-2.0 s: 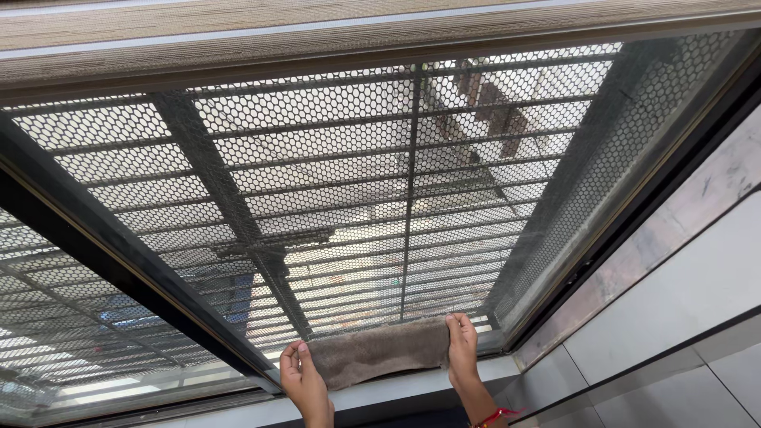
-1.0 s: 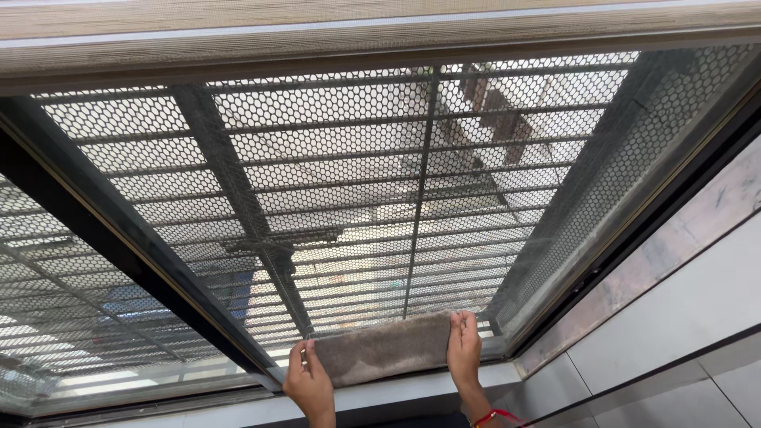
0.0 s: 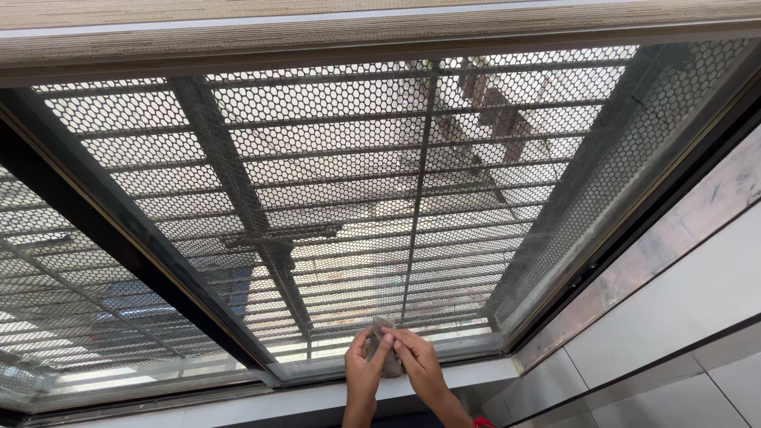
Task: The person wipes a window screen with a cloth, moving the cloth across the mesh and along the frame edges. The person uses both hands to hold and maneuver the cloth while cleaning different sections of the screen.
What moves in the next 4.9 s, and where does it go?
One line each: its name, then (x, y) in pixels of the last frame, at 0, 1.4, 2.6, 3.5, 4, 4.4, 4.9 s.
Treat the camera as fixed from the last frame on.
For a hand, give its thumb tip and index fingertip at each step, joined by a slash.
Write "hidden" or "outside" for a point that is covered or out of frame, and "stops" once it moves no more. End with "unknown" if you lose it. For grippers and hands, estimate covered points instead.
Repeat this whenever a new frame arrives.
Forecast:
grey-brown cleaning cloth: (385, 345) (392, 344) (415, 320) (406, 334) (409, 337) (561, 212) (480, 209)
left hand: (385, 336)/(383, 327) (385, 361)/(366, 318) (412, 356)/(402, 334) (404, 338)/(393, 324) (400, 336)/(393, 323) (358, 301)/(340, 283) (375, 272)/(365, 215)
right hand: (396, 342)/(384, 330) (408, 351)/(412, 304) (430, 332)/(425, 318) (424, 338)/(411, 328) (417, 341)/(412, 324) (531, 226)/(560, 206) (482, 216)/(477, 201)

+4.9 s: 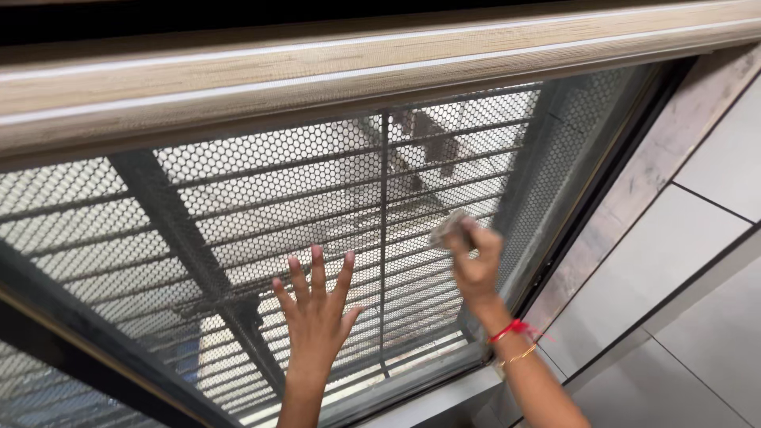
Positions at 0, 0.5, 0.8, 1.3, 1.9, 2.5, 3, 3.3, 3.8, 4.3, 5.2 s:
grey-brown cleaning cloth: (453, 232) (426, 229) (502, 179) (555, 179) (559, 165) (552, 185) (573, 157) (549, 208) (552, 209) (535, 201) (475, 242)
left hand: (364, 310)/(349, 258) (355, 307)/(343, 260) (354, 303)/(342, 261) (403, 303)/(395, 249) (401, 290)/(395, 243) (399, 292)/(390, 244) (395, 299)/(383, 251) (395, 296)/(385, 248) (393, 293)/(385, 245) stops
right hand: (456, 238)/(450, 226) (435, 234)/(435, 223) (493, 198)/(501, 188) (546, 197)/(545, 184) (554, 202)/(553, 186) (546, 216)/(545, 196) (570, 188)/(575, 166) (550, 221)/(556, 204) (551, 214)/(552, 203) (537, 209)/(546, 198) (475, 245)/(480, 231)

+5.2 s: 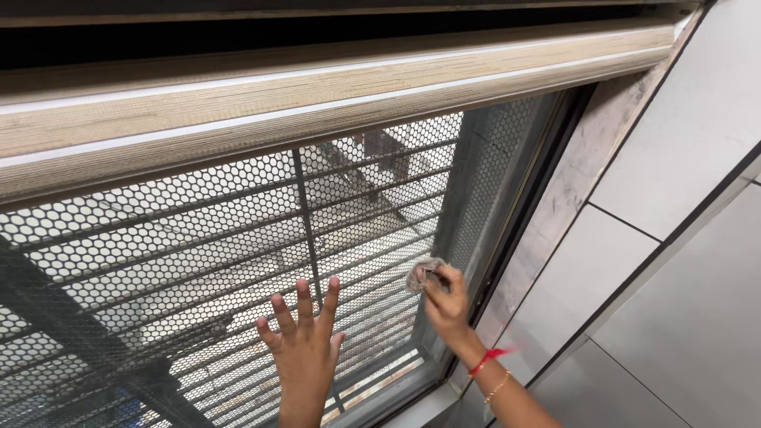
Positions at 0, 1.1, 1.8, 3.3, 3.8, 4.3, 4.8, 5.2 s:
grey-brown cleaning cloth: (426, 276) (414, 264) (459, 230) (434, 253) (436, 253) (398, 277) (403, 280) (402, 263)
left hand: (346, 332)/(333, 286) (344, 333)/(338, 286) (346, 331)/(344, 288) (334, 336)/(318, 294) stops
right hand: (426, 278)/(429, 265) (425, 272)/(420, 262) (448, 246)/(451, 224) (427, 266)/(426, 257) (431, 264)/(437, 253) (407, 282)/(401, 278) (418, 280)/(410, 274) (413, 266)/(407, 257)

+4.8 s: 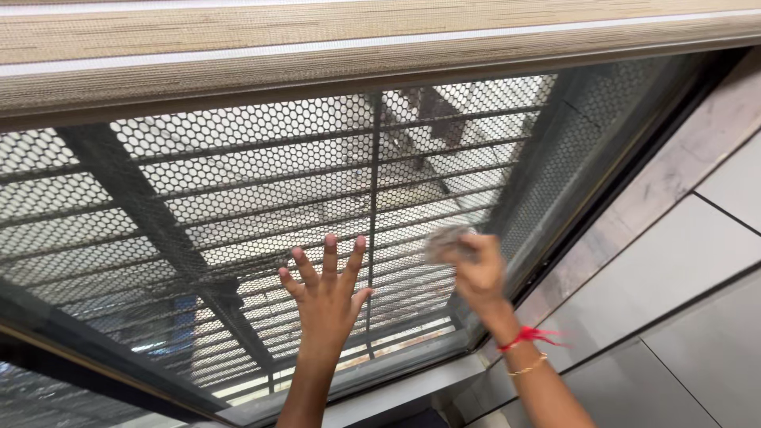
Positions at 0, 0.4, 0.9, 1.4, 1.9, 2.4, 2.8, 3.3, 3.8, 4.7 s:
grey-brown cleaning cloth: (449, 245) (451, 228) (483, 201) (526, 191) (514, 198) (537, 202) (379, 250) (328, 244) (417, 218) (546, 185)
left hand: (376, 290)/(361, 244) (376, 291)/(363, 243) (381, 293)/(363, 244) (380, 302)/(362, 249) (382, 289)/(366, 243) (328, 297)/(282, 245) (320, 299)/(276, 248) (319, 294)/(277, 245) (316, 299)/(272, 248) (373, 292)/(366, 243)
right hand: (464, 248)/(458, 240) (462, 232)/(457, 222) (482, 221)/(483, 202) (511, 217)/(519, 194) (494, 218)/(503, 198) (519, 225)/(529, 204) (381, 261)/(384, 242) (337, 261)/(326, 253) (430, 236)/(421, 222) (535, 205)/(542, 191)

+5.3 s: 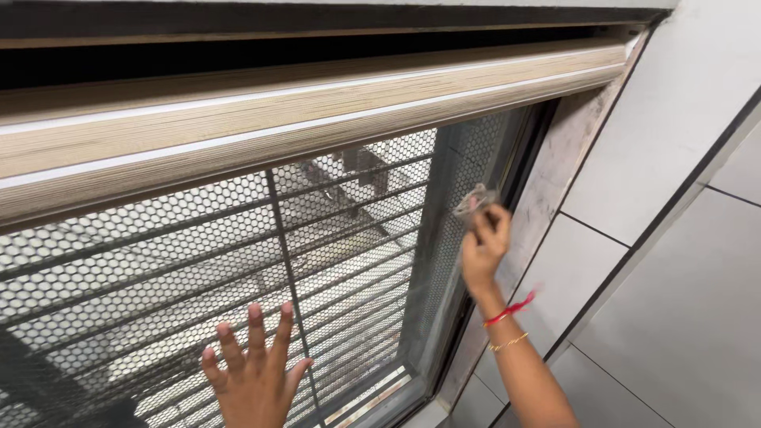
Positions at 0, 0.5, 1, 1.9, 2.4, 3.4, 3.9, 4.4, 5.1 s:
grey-brown cleaning cloth: (477, 206) (480, 207) (487, 218) (473, 208) (456, 220) (404, 255) (391, 269) (374, 267) (433, 233)
left hand: (311, 362)/(284, 311) (310, 362)/(281, 313) (309, 363)/(280, 314) (315, 359)/(290, 309) (314, 358)/(289, 309) (313, 356)/(289, 305) (320, 356)/(295, 305) stops
right hand: (472, 230)/(471, 213) (483, 227)/(481, 211) (485, 236)/(483, 220) (469, 235)/(470, 218) (457, 239)/(456, 228) (418, 265)/(416, 256) (398, 278)/(395, 268) (394, 270)/(388, 266) (437, 254)/(429, 245)

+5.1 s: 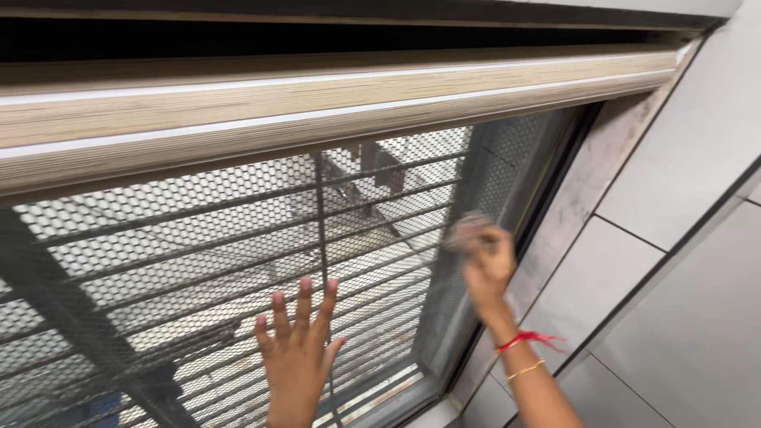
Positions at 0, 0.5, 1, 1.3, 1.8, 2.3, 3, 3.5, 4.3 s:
grey-brown cleaning cloth: (468, 233) (423, 255) (450, 247) (448, 245) (429, 264) (416, 277) (494, 231) (496, 235) (282, 341)
left hand: (346, 341)/(332, 289) (343, 341)/(332, 289) (345, 343)/(332, 291) (347, 342)/(332, 289) (346, 345)/(330, 292) (343, 345)/(328, 292) (350, 340)/(334, 286) (383, 401)/(340, 352) (281, 368)/(259, 362)
right hand: (470, 254)/(464, 244) (436, 264)/(424, 251) (455, 265)/(449, 250) (449, 263)/(447, 242) (446, 272)/(438, 259) (430, 281)/(424, 272) (477, 253)/(489, 232) (483, 250)/(487, 240) (310, 396)/(292, 363)

